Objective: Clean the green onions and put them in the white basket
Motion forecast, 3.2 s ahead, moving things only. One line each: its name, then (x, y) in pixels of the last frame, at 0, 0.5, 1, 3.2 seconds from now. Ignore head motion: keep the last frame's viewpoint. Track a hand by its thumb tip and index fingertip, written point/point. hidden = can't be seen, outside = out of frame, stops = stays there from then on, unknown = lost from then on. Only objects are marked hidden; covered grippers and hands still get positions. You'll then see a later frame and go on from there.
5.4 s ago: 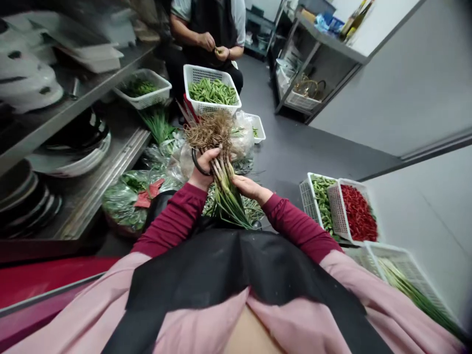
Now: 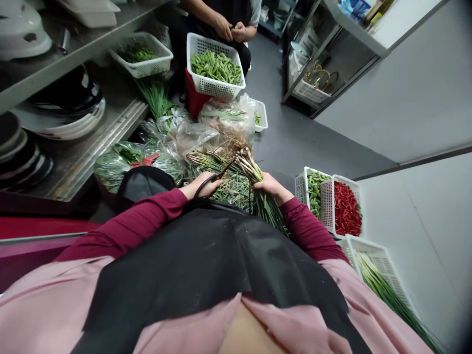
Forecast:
large bunch of green onions: (259, 184) (258, 187) (258, 186) (254, 198)
left hand: (224, 181)/(215, 187) (215, 190)/(214, 188) (209, 192)/(209, 190) (218, 180)/(216, 182)
right hand: (254, 186)/(250, 179) (253, 192)/(251, 183) (255, 191)/(252, 183) (255, 215)/(245, 205)

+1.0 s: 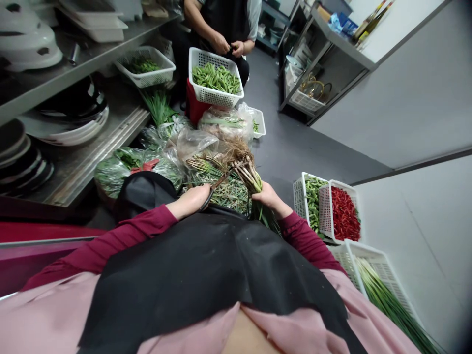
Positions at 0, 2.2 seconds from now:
large bunch of green onions: (257, 191) (253, 202)
left hand: (209, 196)/(209, 194) (218, 184)/(216, 186)
right hand: (254, 195)/(251, 187) (254, 219)/(244, 209)

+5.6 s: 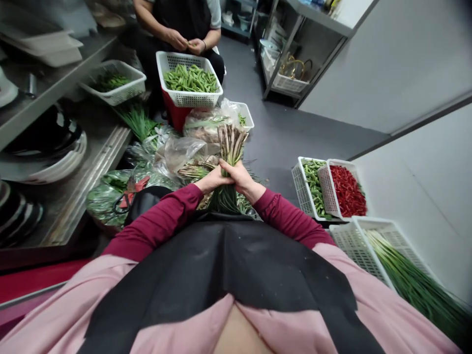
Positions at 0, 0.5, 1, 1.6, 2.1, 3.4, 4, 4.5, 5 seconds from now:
large bunch of green onions: (229, 171) (221, 174) (217, 172) (202, 165) (208, 167) (206, 167) (209, 169) stops
small handful of peeled green onions: hidden hidden (234, 163) (269, 165) (228, 156) (231, 156) (230, 163) (230, 165) (289, 144)
left hand: (239, 182)/(241, 166) (226, 176)/(230, 172) (215, 169)/(224, 170) (201, 159)/(212, 158) (209, 163)/(218, 164) (209, 163)/(216, 163) (212, 164)/(221, 166) (215, 168)/(221, 167) (211, 169)/(218, 168)

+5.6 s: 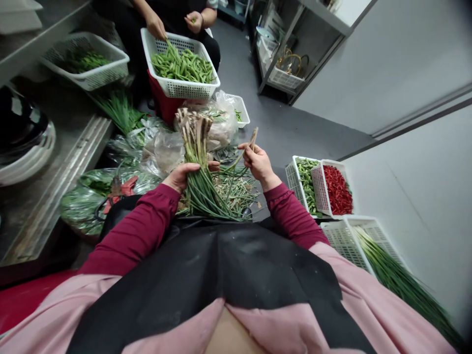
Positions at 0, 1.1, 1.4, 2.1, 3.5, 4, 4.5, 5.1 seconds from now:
large bunch of green onions: (197, 169) (206, 175) (206, 175) (206, 177) hidden (164, 164) (187, 174) (212, 182)
small handful of peeled green onions: (246, 157) (254, 158) (248, 161) (252, 150) (226, 188) (215, 197) (261, 162) (246, 173)
left hand: (199, 167)/(215, 164) (209, 174)/(217, 168) stops
right hand: (243, 142)/(238, 147) (246, 143)/(243, 145) (234, 151)/(238, 153) (249, 131)/(241, 138) (222, 190)/(222, 188) (212, 201)/(213, 200) (258, 155)/(257, 158) (240, 170)/(238, 167)

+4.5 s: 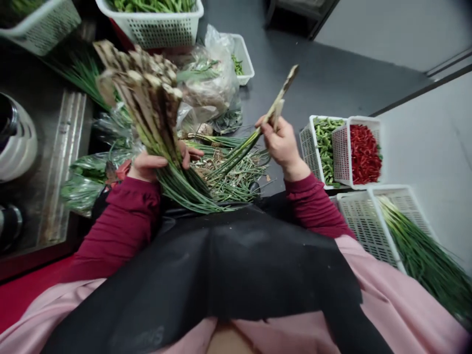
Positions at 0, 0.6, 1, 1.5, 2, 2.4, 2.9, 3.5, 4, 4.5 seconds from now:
large bunch of green onions: (167, 157) (203, 164) (198, 159) (185, 163) (182, 162) (176, 161) (183, 155) (199, 153) (198, 151) (192, 150)
small handful of peeled green onions: (267, 131) (245, 148) (237, 151) (331, 115) (270, 144) (312, 125) (251, 137) (230, 154) (235, 150) (245, 144)
left hand: (168, 161)/(184, 157) (203, 166)/(216, 157) (206, 163)/(212, 154) (192, 168)/(200, 159) (190, 167)/(199, 158) (183, 165)/(195, 157) (188, 156)/(203, 153) (203, 151)/(212, 145) (207, 148)/(209, 143) (202, 146)/(203, 141)
right hand: (261, 121)/(261, 125) (235, 146)/(235, 141) (227, 151)/(231, 151) (344, 73)/(342, 96) (255, 127)/(257, 142) (302, 107)/(295, 118) (235, 125)/(235, 127) (209, 148)/(219, 149) (215, 145)/(221, 146) (226, 128)/(234, 136)

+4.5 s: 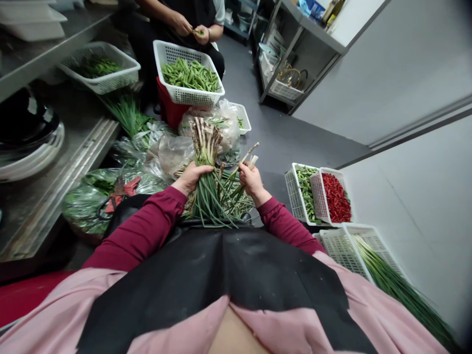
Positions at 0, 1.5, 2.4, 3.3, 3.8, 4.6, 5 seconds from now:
large bunch of green onions: (206, 173) (218, 189) (210, 186) (195, 169) (215, 181) stops
small handful of peeled green onions: (246, 174) hidden (249, 168) (229, 178) (265, 155) (243, 177) (245, 179)
left hand: (216, 171)/(215, 168) (226, 196)/(227, 187) (219, 191)/(220, 180) (199, 165)/(204, 163) (222, 183)/(225, 182) (224, 180)/(225, 174) (223, 180)/(223, 175)

